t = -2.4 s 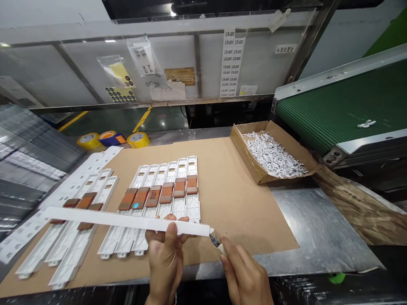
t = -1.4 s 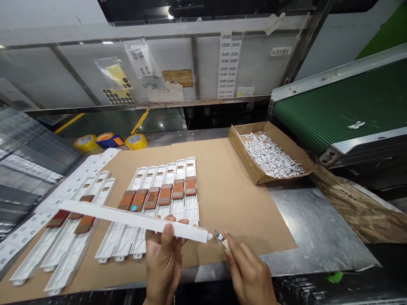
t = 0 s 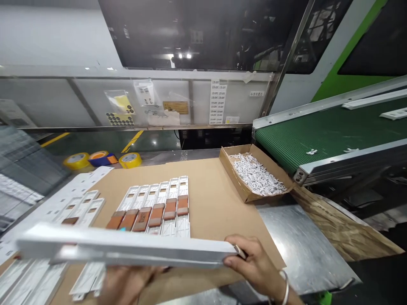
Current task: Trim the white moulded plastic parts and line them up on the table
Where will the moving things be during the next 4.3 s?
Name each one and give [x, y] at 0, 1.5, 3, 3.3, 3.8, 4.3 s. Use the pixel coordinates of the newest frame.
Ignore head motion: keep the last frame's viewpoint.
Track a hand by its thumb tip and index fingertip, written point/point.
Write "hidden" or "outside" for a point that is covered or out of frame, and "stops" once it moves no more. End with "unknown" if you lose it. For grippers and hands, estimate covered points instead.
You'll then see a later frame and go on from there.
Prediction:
long white ribbed plastic part: [130, 248] [164, 226] [148, 228] [124, 237] stops
small trimming knife: [240, 252] [199, 284] [217, 265] [207, 266] [207, 263] [210, 262]
left hand: [137, 255]/[169, 244] [174, 228]/[169, 234] [169, 234]/[150, 226] [172, 236]/[140, 234] [175, 237]/[143, 236] [176, 235]/[145, 235]
right hand: [220, 259]/[221, 255] [203, 284]/outside [218, 273]/[212, 253] [210, 275]/[206, 255] [209, 272]/[205, 253] [213, 269]/[210, 250]

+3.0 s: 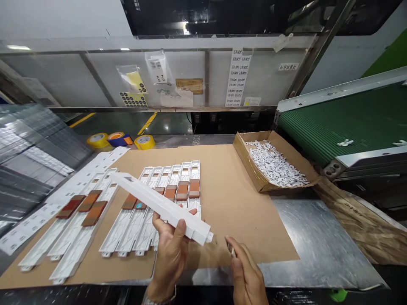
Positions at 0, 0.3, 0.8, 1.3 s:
long white ribbed plastic part: [164, 208] [142, 213] stops
small trimming knife: [232, 251] [221, 250] [221, 248] [224, 246]
left hand: [184, 216]/[166, 205] [188, 218]/[157, 212] [190, 219]/[159, 214] [191, 218]/[161, 213]
right hand: [233, 259]/[226, 238] [224, 259]/[220, 240] [223, 256]/[220, 237] [227, 253]/[224, 235]

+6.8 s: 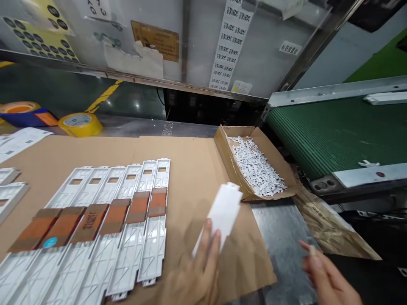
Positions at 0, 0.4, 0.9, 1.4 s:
long white ribbed plastic part: [213, 237] [194, 260] stops
small trimming knife: [312, 250] [216, 236] [207, 246] [206, 245]
left hand: [209, 265]/[217, 236] [198, 288]/[198, 257] [200, 292]/[198, 258] [198, 285]/[198, 258]
right hand: [294, 256]/[290, 243] [218, 241]/[216, 233] [209, 249]/[211, 249] [209, 247]/[212, 245]

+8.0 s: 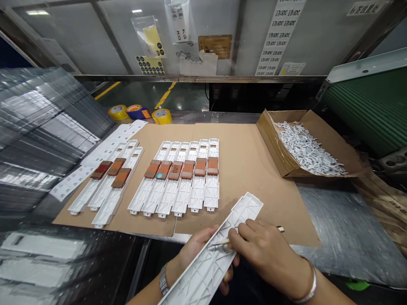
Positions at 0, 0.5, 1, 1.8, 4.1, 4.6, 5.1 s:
long white ribbed plastic part: [211, 258] [209, 257] [210, 257] [212, 240] [130, 193] [134, 196] [139, 202]
small trimming knife: [230, 241] [229, 242] [234, 241] [234, 191] hidden hidden [149, 222]
reddish-brown taped weight block: [153, 169] [153, 169] [153, 169] [153, 169] [142, 172] [141, 166] [92, 200]
left hand: [221, 225]/[238, 257] [218, 225]/[233, 251] [218, 223]/[236, 250] [213, 215]/[232, 246] [126, 181]/[135, 186] [128, 182]/[139, 188] [125, 188]/[138, 185]
right hand: [234, 235]/[234, 242] [232, 236]/[234, 242] [232, 235]/[239, 241] [230, 208]/[229, 195] [152, 171]/[157, 164] [151, 167]/[155, 164] [142, 208]/[121, 181]

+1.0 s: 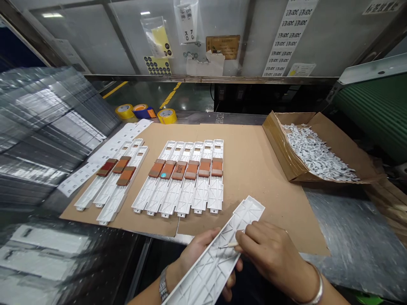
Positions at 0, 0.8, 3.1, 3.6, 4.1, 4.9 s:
long white ribbed plastic part: [214, 261] [216, 244] [134, 192] [137, 195] [143, 201] [140, 199]
small trimming knife: [238, 246] [239, 194] hidden hidden [153, 222] [219, 190]
reddish-brown taped weight block: [156, 168] [156, 168] [146, 171] [146, 165] [97, 199] [98, 207]
left hand: [222, 226]/[240, 256] [216, 217]/[236, 251] [130, 180]/[139, 185] [132, 181]/[143, 188] [129, 186]/[142, 184] [134, 210]/[146, 193]
right hand: [237, 240]/[244, 247] [235, 212]/[235, 198] [156, 170]/[160, 164] [155, 166]/[159, 164] [146, 208]/[126, 180] [143, 180]/[148, 170]

